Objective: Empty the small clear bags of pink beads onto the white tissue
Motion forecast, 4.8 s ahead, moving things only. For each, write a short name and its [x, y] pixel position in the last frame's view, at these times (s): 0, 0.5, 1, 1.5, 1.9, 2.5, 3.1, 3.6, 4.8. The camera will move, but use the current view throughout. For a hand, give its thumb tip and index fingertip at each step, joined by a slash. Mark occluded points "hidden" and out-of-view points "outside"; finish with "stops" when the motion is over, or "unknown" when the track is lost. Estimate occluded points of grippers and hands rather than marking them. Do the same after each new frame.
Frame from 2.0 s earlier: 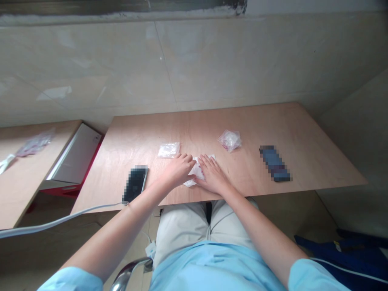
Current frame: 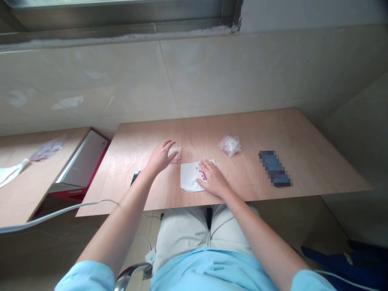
small clear plastic bag: hidden hidden [223, 145] [224, 146] [209, 184] [199, 208] [200, 204] [201, 205] [195, 203]
left hand: [178, 152]/[177, 142] [178, 161]/[178, 149] [180, 161]/[176, 147] [175, 159]/[169, 147] [191, 187]/[194, 190] [202, 199]/[198, 212] [200, 198]/[201, 209] [206, 213]/[202, 188] [197, 194]/[206, 195]
right hand: [199, 179]/[198, 164] [200, 171]/[200, 159] [224, 141]/[222, 140] [227, 150]/[227, 145] [212, 180]/[210, 181] [198, 209]/[200, 212] [202, 202]/[207, 204] [203, 201]/[209, 204] [202, 199]/[201, 202]

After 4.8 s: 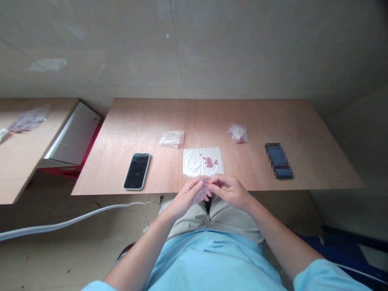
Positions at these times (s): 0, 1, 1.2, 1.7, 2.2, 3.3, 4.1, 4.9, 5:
small clear plastic bag: [202, 191] [198, 161] [199, 160] [184, 150] [165, 132] hidden hidden hidden hidden
small clear plastic bag: hidden hidden hidden hidden hidden hidden [208, 188] [207, 196] [206, 195]
left hand: [204, 182]/[212, 182] [199, 167]/[198, 158] [199, 166]/[199, 158] [184, 138]/[193, 144] [172, 131]/[170, 123] [180, 143]/[171, 127] [208, 184]/[205, 191] [209, 187]/[207, 200] [208, 185]/[207, 199]
right hand: [210, 188]/[209, 190] [201, 166]/[205, 149] [201, 167]/[205, 149] [202, 168]/[206, 148] [201, 168]/[205, 150] [228, 124]/[226, 125] [211, 183]/[212, 183] [206, 197]/[207, 198] [207, 194]/[207, 198]

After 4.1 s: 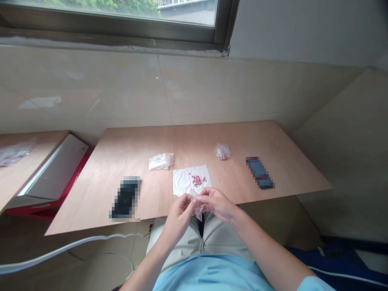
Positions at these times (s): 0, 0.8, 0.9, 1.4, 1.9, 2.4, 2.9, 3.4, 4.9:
small clear plastic bag: [198, 205] [198, 213] [197, 211] [197, 209] [198, 210] [198, 210] [197, 207] [199, 207] [191, 198]
left hand: [197, 200]/[196, 208] [199, 203]/[198, 217] [198, 201]/[198, 216] [199, 204]/[198, 217] [199, 205]/[198, 217] [198, 204]/[197, 215] [195, 203]/[192, 214] [207, 218]/[201, 192] [191, 197]/[196, 194]
right hand: [199, 198]/[201, 199] [196, 213]/[198, 215] [197, 210]/[198, 214] [197, 211]/[199, 214] [199, 208]/[202, 212] [200, 207]/[203, 211] [200, 205]/[204, 209] [202, 204]/[207, 208] [202, 199]/[199, 193]

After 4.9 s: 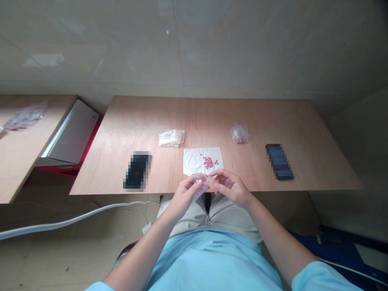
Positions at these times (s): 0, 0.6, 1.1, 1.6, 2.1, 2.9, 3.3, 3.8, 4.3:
small clear plastic bag: [202, 182] [193, 165] [198, 161] [193, 151] [189, 147] [182, 142] [175, 137] hidden hidden
left hand: [202, 181]/[208, 178] [200, 169]/[198, 159] [199, 166]/[200, 157] [197, 147]/[200, 148] unknown
right hand: [214, 185]/[211, 177] [208, 172]/[212, 151] [200, 170]/[205, 150] [201, 169]/[207, 148] [200, 170]/[204, 150] [200, 170]/[203, 152] [199, 170]/[202, 152] [231, 130]/[234, 123] [231, 133]/[230, 129]

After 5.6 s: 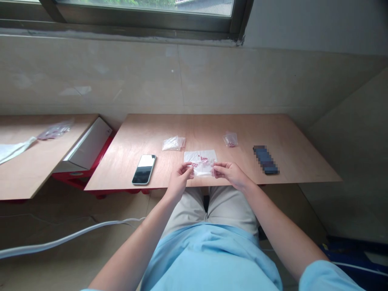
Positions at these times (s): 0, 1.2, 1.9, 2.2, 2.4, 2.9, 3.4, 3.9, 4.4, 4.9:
small clear plastic bag: [203, 169] [207, 185] [206, 186] [204, 186] [205, 185] [204, 187] [203, 191] [210, 182] [206, 179] [204, 186]
left hand: [193, 167]/[193, 164] [206, 177]/[205, 187] [207, 180]/[206, 187] [205, 180]/[204, 187] [206, 180]/[206, 187] [205, 183]/[203, 190] [208, 184]/[203, 191] [213, 194]/[209, 168] [211, 185]/[209, 171] [206, 176]/[211, 186]
right hand: [214, 168]/[212, 167] [207, 183]/[206, 186] [206, 182]/[206, 183] [205, 185]/[206, 184] [205, 186]/[208, 185] [205, 185]/[206, 186] [205, 187]/[207, 192] [208, 180]/[212, 184] [209, 177]/[215, 184] [205, 186]/[201, 182]

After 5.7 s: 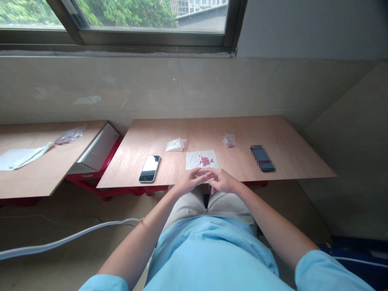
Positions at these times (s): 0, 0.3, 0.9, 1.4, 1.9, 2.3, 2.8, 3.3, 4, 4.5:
small clear plastic bag: [204, 175] [203, 174] [192, 164] [193, 158] [192, 149] [183, 144] [182, 143] hidden hidden hidden
small clear plastic bag: hidden hidden hidden hidden hidden hidden hidden [230, 135] [228, 137] [208, 155]
left hand: [208, 177]/[209, 175] [206, 176]/[205, 176] [198, 167]/[198, 163] [195, 163]/[196, 156] [196, 152]/[197, 147] [182, 136]/[190, 141] [183, 144]/[182, 139] [186, 147]/[184, 138] [182, 144]/[176, 133] [197, 157]/[198, 161]
right hand: [209, 183]/[200, 172] [208, 185]/[198, 173] [213, 165]/[212, 155] [200, 167]/[203, 150] [200, 166]/[203, 150] [200, 165]/[203, 150] [200, 165]/[202, 149] [218, 138]/[217, 132] [228, 132]/[228, 133] [213, 154]/[211, 156]

